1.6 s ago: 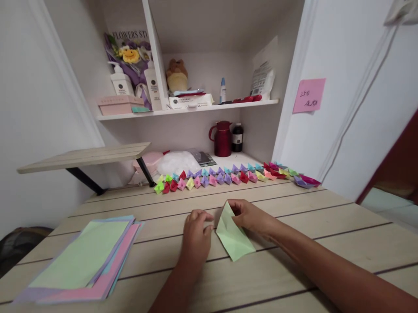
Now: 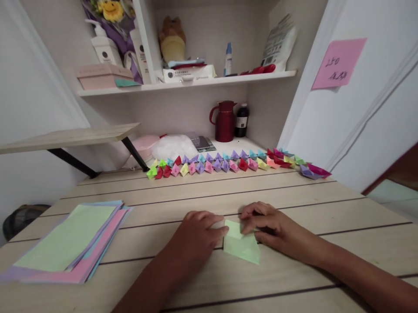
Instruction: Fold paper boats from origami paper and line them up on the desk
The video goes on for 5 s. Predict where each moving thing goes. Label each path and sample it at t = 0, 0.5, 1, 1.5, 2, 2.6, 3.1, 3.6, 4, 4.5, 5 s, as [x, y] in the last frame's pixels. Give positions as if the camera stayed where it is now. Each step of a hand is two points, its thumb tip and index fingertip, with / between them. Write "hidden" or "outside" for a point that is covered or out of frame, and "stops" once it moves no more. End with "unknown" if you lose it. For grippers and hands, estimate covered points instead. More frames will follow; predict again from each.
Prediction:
light green folded origami paper: [240, 243] [241, 248] [240, 244] [241, 243] [242, 242] [240, 250] [237, 246] [244, 232] [240, 215] [233, 223] [234, 232]
left hand: [218, 238]/[232, 234] [225, 242]/[230, 237] [223, 241]/[227, 246] [226, 248]/[237, 247] [227, 246]/[233, 245] [240, 270]/[226, 231] [244, 267]/[232, 225] [236, 231]/[230, 240] [233, 226]/[226, 235] [219, 232]/[221, 206] [228, 244]/[232, 243]
right hand: [253, 234]/[244, 237] [252, 241]/[248, 243] [237, 228]/[246, 231] [241, 226]/[239, 218] [244, 231]/[243, 223] [242, 241]/[241, 230] [239, 242]/[230, 221] [235, 233]/[229, 202] [241, 229]/[234, 216] [249, 223]/[239, 224] [247, 238]/[244, 240]

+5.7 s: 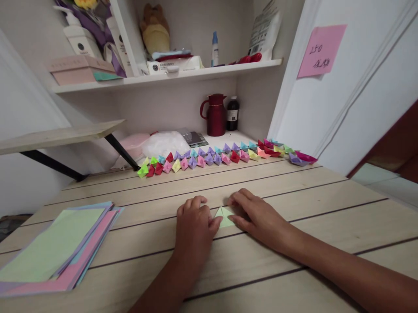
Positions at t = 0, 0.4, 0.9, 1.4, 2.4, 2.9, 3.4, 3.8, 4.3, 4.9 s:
light green folded origami paper: [224, 217] [226, 218] [225, 216] [216, 209] [198, 203] [201, 198] [212, 209] [216, 215] [220, 215] [220, 217]
left hand: [218, 220]/[211, 228] [218, 221]/[224, 213] [221, 222]/[224, 221] [214, 214]/[212, 202] [198, 199]/[202, 193] [200, 200]/[201, 204] [206, 204]/[217, 206] [210, 209]/[218, 211] [212, 210]/[219, 215] [211, 211]/[214, 218]
right hand: [235, 218]/[231, 211] [238, 218]/[232, 222] [232, 225]/[230, 220] [230, 211]/[229, 217] [209, 205]/[210, 214] [209, 201]/[212, 209] [214, 195]/[207, 195] [212, 206]/[208, 204] [216, 204]/[211, 208] [220, 220]/[215, 211]

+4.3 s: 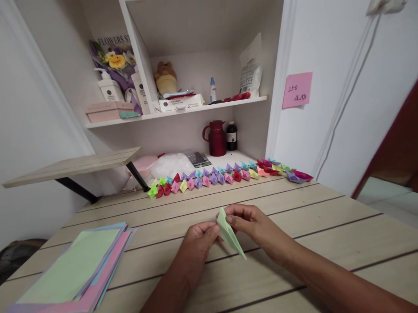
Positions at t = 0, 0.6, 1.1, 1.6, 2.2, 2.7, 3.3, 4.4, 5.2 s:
light green folded origami paper: [229, 231] [229, 234] [231, 248] [230, 244] [238, 250] [241, 257] [233, 255] [247, 294] [247, 291]
left hand: [221, 227]/[228, 232] [221, 228]/[224, 235] [216, 236]/[214, 235] [226, 239]/[227, 232] [226, 243]/[232, 242] [231, 252]/[234, 249] [225, 253]/[235, 254] [239, 304]/[243, 312] [236, 294]/[244, 298]
right hand: [224, 220]/[221, 224] [229, 237]/[224, 228] [232, 238]/[231, 236] [231, 235]/[231, 232] [239, 234]/[234, 236] [240, 249]/[241, 246] [240, 255]/[230, 238] outside/[247, 296] [252, 288]/[249, 288]

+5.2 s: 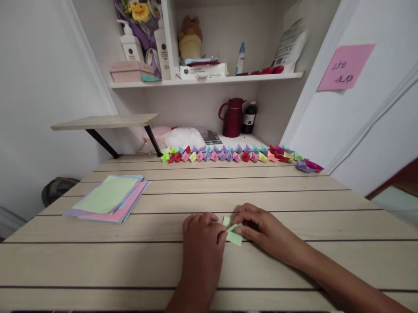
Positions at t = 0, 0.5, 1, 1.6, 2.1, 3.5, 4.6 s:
light green folded origami paper: [233, 232] [235, 238] [235, 240] [234, 238] [235, 266] [238, 277] [238, 280]
left hand: [224, 232]/[229, 236] [223, 230]/[226, 237] [222, 231]/[222, 226] [226, 247]/[232, 226] [235, 303]/[235, 264] [230, 257]/[228, 263] [244, 312]/[239, 291]
right hand: [238, 231]/[235, 231] [236, 225]/[240, 234] [239, 226]/[241, 229] [243, 235]/[227, 230] outside/[231, 259] outside/[270, 305] [253, 311]/[243, 280]

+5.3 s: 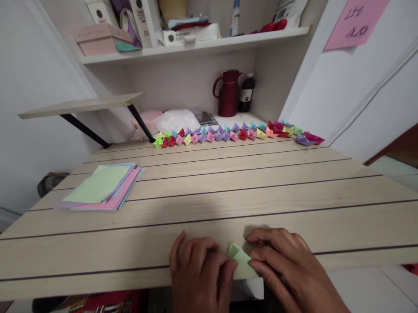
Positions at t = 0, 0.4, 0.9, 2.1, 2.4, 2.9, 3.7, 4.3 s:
light green folded origami paper: [240, 262] [237, 258] [236, 257] [236, 256] [226, 249] [229, 267] [242, 219] [220, 155]
left hand: [226, 259]/[227, 264] [224, 255]/[227, 263] [224, 253]/[227, 254] [215, 279]/[233, 254] [227, 292]/[233, 261] [207, 306]/[222, 276] [211, 224]/[214, 213] [206, 149]/[215, 158]
right hand: [259, 263]/[247, 258] [244, 252]/[251, 262] [248, 249]/[243, 249] [262, 282]/[249, 249] [254, 285]/[229, 260] [242, 282]/[231, 266] [240, 219]/[253, 225] [219, 152]/[221, 158]

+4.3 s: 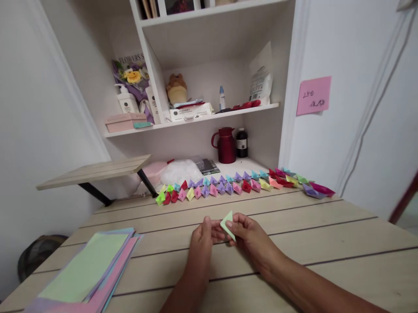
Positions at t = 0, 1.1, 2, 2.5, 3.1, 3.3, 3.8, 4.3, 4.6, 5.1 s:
light green folded origami paper: [228, 225] [226, 233] [226, 234] [225, 231] [229, 235] [229, 236] [229, 237] [230, 237] [232, 239] [233, 240]
left hand: [212, 217]/[223, 224] [223, 225]/[227, 244] [223, 226]/[229, 247] [222, 224]/[228, 244] [225, 226]/[231, 244] [225, 227]/[229, 246] [226, 228]/[229, 238] [225, 231]/[228, 239] [227, 234]/[231, 241] [224, 230]/[227, 238]
right hand: [227, 223]/[230, 228] [230, 227]/[221, 224] [228, 234]/[218, 223] [231, 231]/[219, 220] [231, 239]/[220, 223] [230, 238]/[221, 225] [231, 241]/[223, 225] [233, 242]/[225, 236] [231, 239]/[225, 229] [235, 238]/[238, 241]

